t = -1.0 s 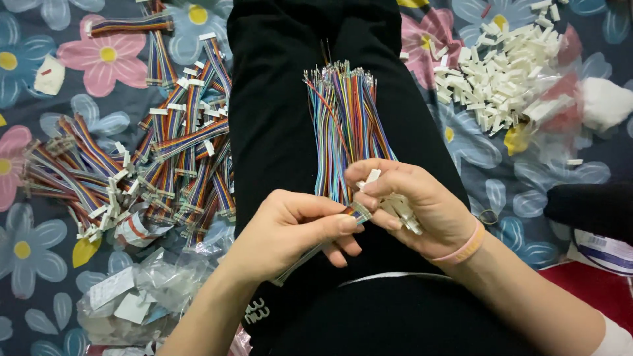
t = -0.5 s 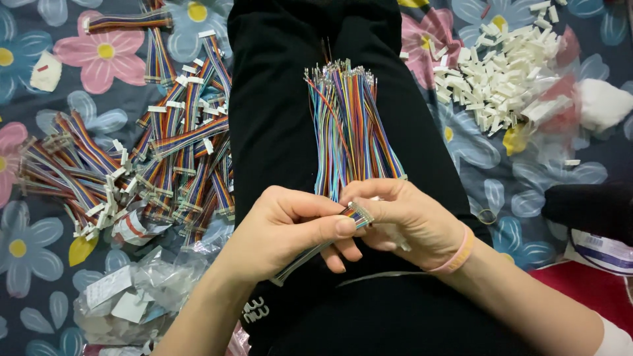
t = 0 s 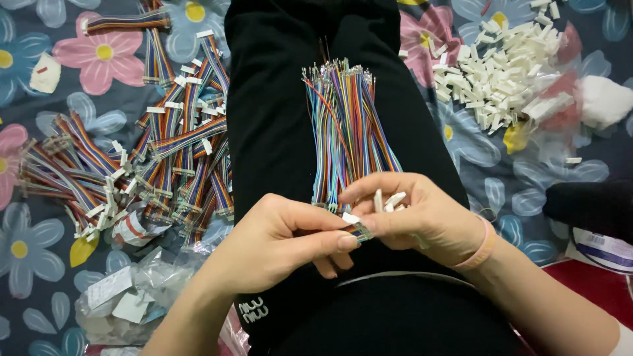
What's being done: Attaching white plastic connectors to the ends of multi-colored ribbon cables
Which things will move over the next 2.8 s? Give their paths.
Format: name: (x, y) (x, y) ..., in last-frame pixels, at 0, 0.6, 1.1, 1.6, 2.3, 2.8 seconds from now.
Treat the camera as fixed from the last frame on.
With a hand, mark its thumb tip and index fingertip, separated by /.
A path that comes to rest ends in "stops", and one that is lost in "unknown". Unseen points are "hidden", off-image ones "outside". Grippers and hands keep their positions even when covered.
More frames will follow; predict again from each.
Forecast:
multi-colored ribbon cable: (321, 237) (301, 246) (298, 246) (303, 242) stops
handful of white plastic connectors: (394, 206) (401, 204) (396, 202) (390, 206) (382, 213) (385, 218)
left hand: (353, 244)/(362, 248) (347, 234)/(343, 251) (346, 234)/(333, 249) (345, 238)/(335, 251) (342, 230)/(334, 248) (338, 231)/(322, 255)
right hand: (361, 224)/(351, 210) (368, 224)/(357, 220) (361, 221)/(352, 210) (359, 226)/(352, 217) (345, 224)/(341, 218) (345, 225)/(345, 223)

